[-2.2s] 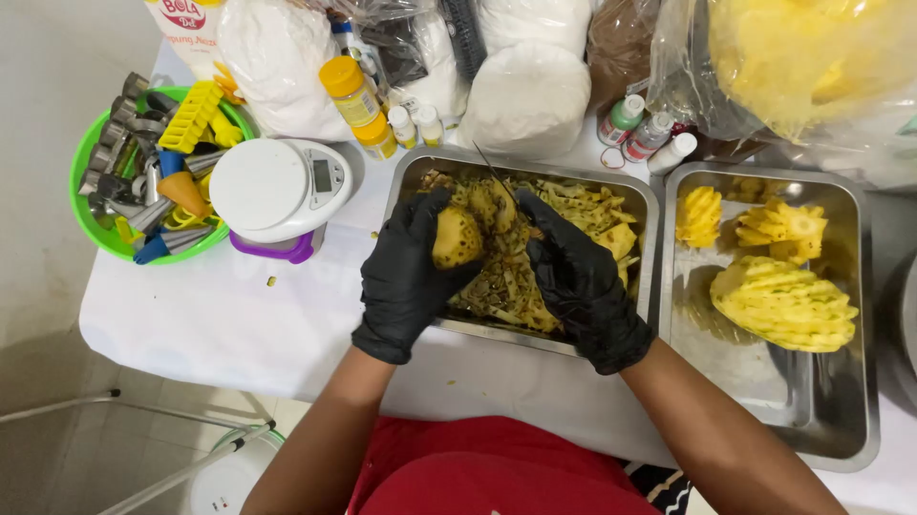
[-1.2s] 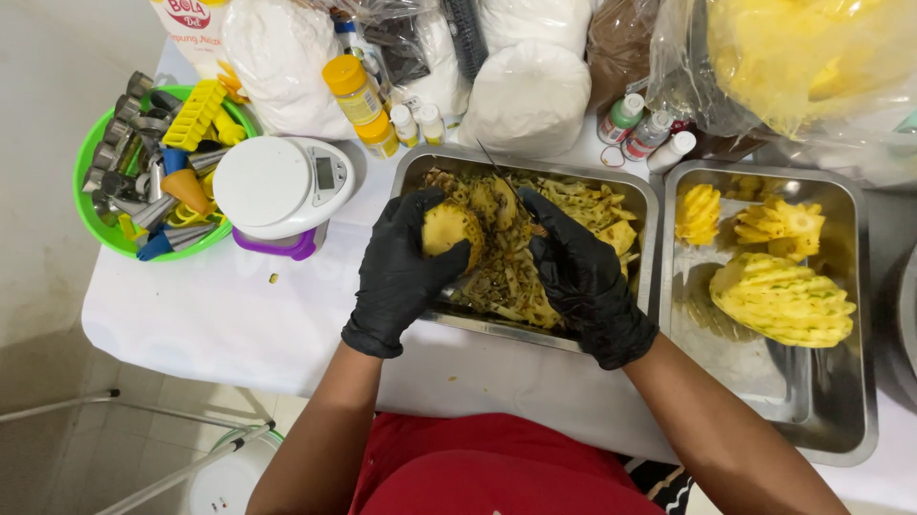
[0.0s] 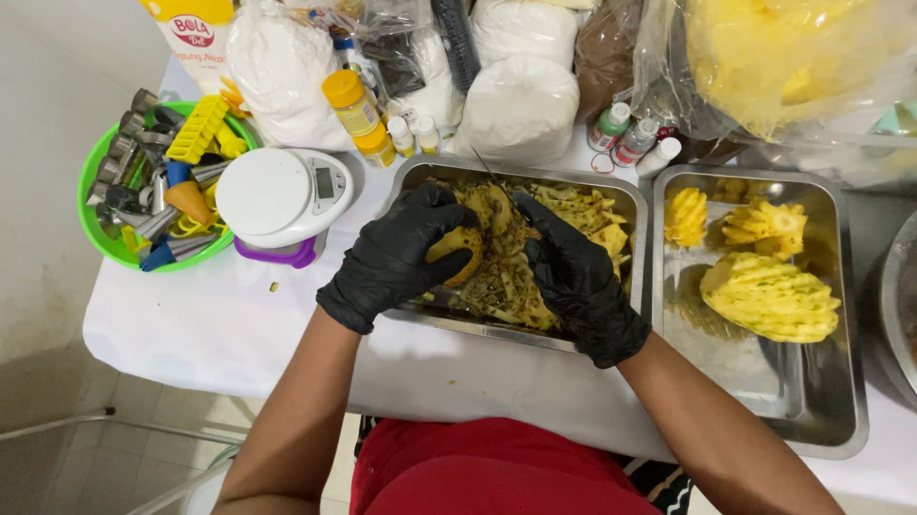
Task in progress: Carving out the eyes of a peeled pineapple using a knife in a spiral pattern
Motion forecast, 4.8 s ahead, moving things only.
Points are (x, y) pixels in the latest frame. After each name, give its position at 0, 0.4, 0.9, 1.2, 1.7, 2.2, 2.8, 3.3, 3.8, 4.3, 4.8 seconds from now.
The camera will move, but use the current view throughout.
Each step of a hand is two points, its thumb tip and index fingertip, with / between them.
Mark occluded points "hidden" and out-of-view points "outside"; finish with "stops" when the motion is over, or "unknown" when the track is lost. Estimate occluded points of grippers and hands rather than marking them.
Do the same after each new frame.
small kitchen knife: (499, 185) (497, 188) (496, 186) (497, 187) (497, 185) (495, 188) (493, 184) (494, 186) (494, 185) (487, 184) (470, 224)
left hand: (473, 248)/(478, 222) (478, 245)/(478, 216) (475, 251)/(477, 211) (484, 247)/(478, 224) (482, 230)/(479, 193) (472, 201)/(463, 193) (477, 264)/(447, 196) (475, 269)/(437, 196) (468, 266)/(449, 193) (466, 231)/(444, 189) (465, 220)/(416, 189)
right hand: (521, 249)/(522, 208) (493, 243)/(515, 204) (520, 240)/(516, 197) (519, 239)/(516, 199) (518, 240)/(514, 203) (521, 238)/(516, 196) (509, 239)/(516, 197) (515, 242)/(515, 195) (512, 250)/(517, 198) (513, 257)/(517, 208) (514, 282)/(518, 234)

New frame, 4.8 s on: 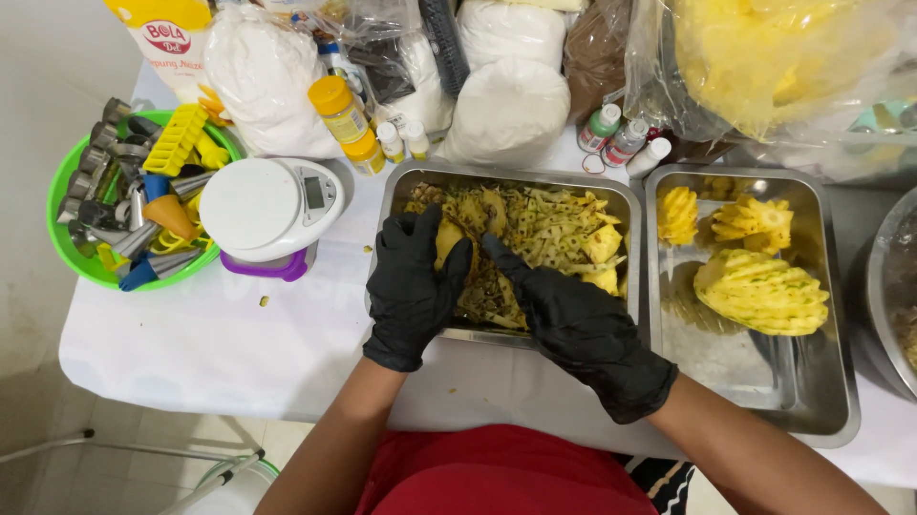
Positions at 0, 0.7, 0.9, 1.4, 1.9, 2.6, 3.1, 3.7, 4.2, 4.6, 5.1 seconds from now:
small kitchen knife: (470, 233) (446, 212) (449, 216) (457, 216) (457, 213) (459, 214) stops
left hand: (465, 230)/(414, 199) (472, 248)/(423, 207) (472, 256)/(427, 207) (475, 246)/(431, 204) (471, 243)/(433, 208) (471, 245)/(432, 209) (476, 246)/(429, 206) (473, 245)/(433, 210) (474, 245)/(432, 208) (473, 245)/(425, 207) (482, 263)/(426, 208)
right hand: (517, 290)/(519, 241) (490, 251)/(491, 204) (481, 259)/(479, 212) (467, 265)/(465, 219) (467, 265)/(463, 219) (467, 264)/(463, 220) (469, 265)/(462, 221) (464, 263)/(455, 219) (461, 262)/(453, 218) (464, 262)/(453, 219) (477, 246)/(467, 206)

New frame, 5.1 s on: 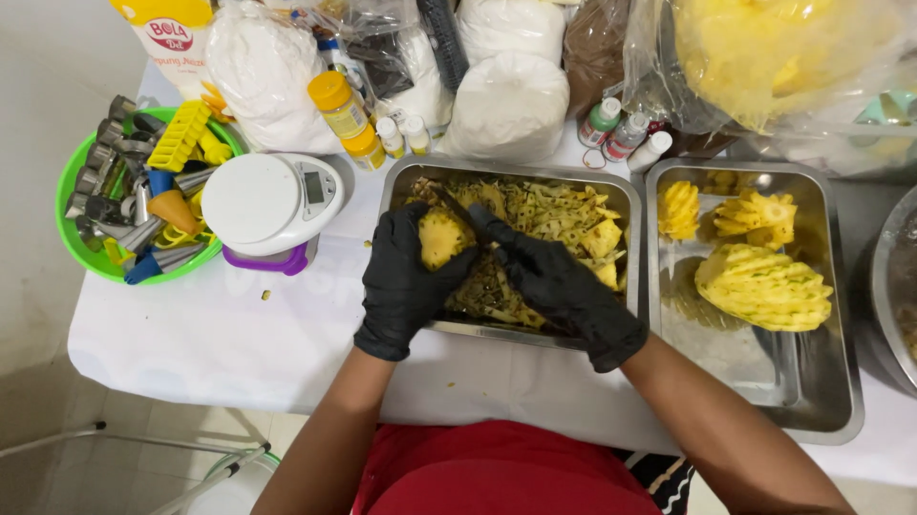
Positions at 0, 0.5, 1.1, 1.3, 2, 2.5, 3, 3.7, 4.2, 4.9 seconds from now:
small kitchen knife: (457, 209) (463, 217) (447, 215) (454, 219) (467, 236) (465, 230) (458, 221) (470, 236) (454, 218) (464, 233)
left hand: (480, 254)/(424, 199) (468, 257)/(427, 198) (467, 252)/(410, 205) (467, 251)/(412, 203) (468, 251)/(414, 202) (469, 251)/(414, 203) (473, 252)/(421, 202) (469, 251)/(416, 207) (470, 252)/(397, 204) (468, 248)/(400, 205)
right hand: (473, 236)/(463, 196) (504, 278)/(492, 235) (478, 268)/(468, 221) (497, 284)/(487, 235) (499, 300)/(491, 245) (501, 293)/(491, 232) (486, 280)/(476, 219) (506, 301)/(498, 238) (473, 279)/(460, 220) (497, 281)/(471, 229)

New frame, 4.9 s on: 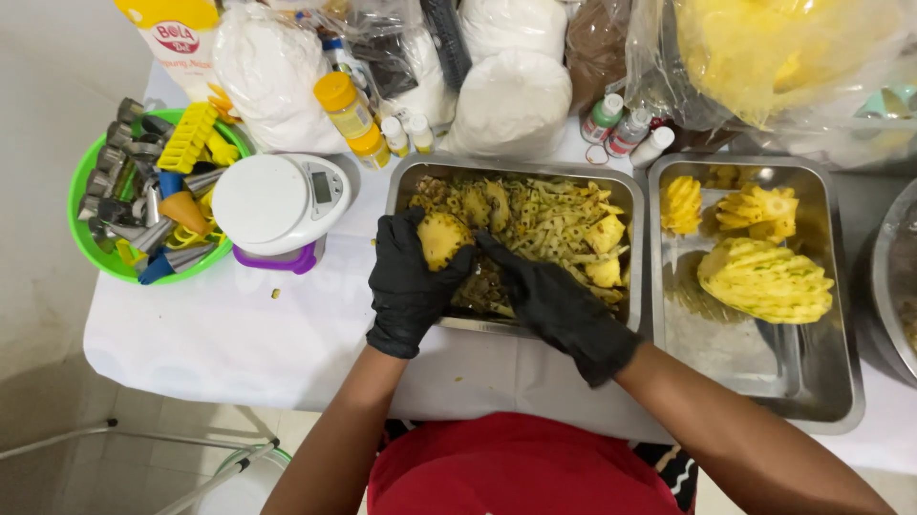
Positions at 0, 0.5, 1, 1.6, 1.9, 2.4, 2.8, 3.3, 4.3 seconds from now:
small kitchen knife: (468, 232) (473, 238) (487, 232) (475, 228) (457, 210) (462, 214) (475, 234) (468, 222) (467, 220)
left hand: (473, 246)/(406, 206) (472, 243)/(403, 206) (475, 237)/(445, 193) (467, 238)/(427, 193) (471, 235)/(418, 191) (466, 246)/(437, 196) stops
right hand: (502, 278)/(475, 228) (495, 282)/(485, 239) (527, 296)/(516, 252) (509, 330)/(499, 287) (485, 301)/(477, 260) (483, 304)/(476, 265) (494, 317)/(487, 279) (490, 301)/(484, 267) (479, 279)/(473, 251)

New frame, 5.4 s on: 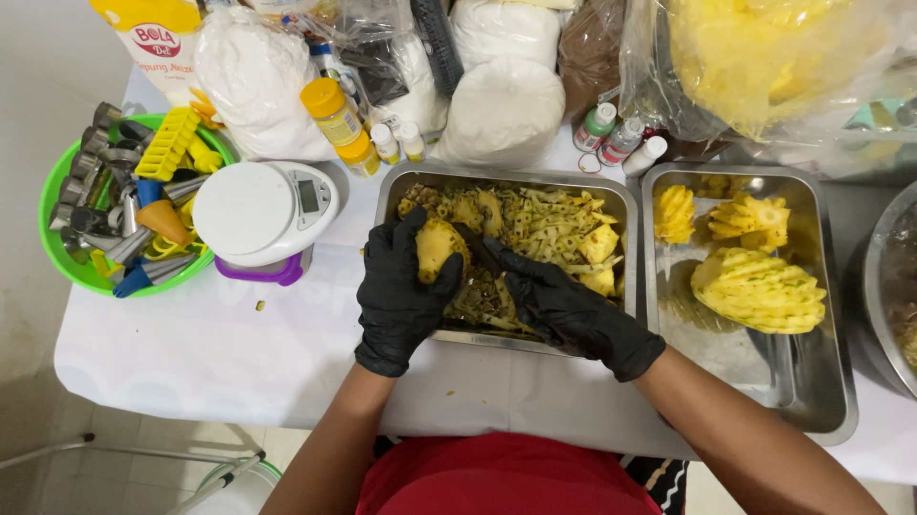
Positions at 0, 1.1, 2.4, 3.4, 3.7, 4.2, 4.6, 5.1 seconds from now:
partly peeled pineapple with dark eyes: (440, 250) (444, 249) (497, 245) (503, 242) (501, 240) (507, 240) (508, 252) (508, 251)
small kitchen knife: (473, 240) (494, 191) (536, 188) (570, 190) (567, 188) (564, 183) (528, 219) (532, 206)
left hand: (457, 253)/(422, 211) (476, 269)/(416, 202) (514, 273)/(476, 193) (521, 281)/(486, 201) (519, 281)/(484, 198) (521, 284)/(498, 208) (529, 284)/(517, 216) (523, 286)/(511, 212)
right hand: (508, 280)/(495, 260) (516, 253)/(526, 204) (524, 232)/(536, 195) (538, 222)/(559, 200) (546, 221)/(560, 195) (501, 247)/(547, 200) (515, 254)/(545, 195) (519, 241)/(540, 196)

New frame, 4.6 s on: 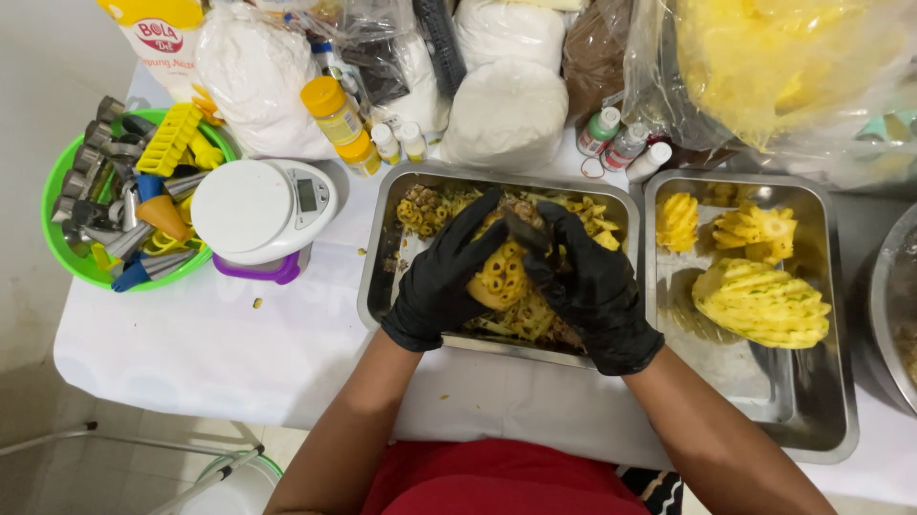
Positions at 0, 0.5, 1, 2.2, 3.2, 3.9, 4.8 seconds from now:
small kitchen knife: (524, 226) (530, 212) (527, 216) (529, 216) (552, 208) (602, 182) (542, 242)
left hand: (523, 292)/(513, 223) (517, 294)/(507, 219) (516, 301)/(508, 221) (519, 306)/(510, 223) (516, 309)/(510, 225) (511, 304)/(478, 223) unknown
right hand: (510, 261)/(543, 202) (515, 247)/(539, 203) (539, 255)/(553, 213) (532, 250)/(549, 212) (535, 237)/(551, 205) (574, 212)/(558, 210) (531, 248)/(536, 229)

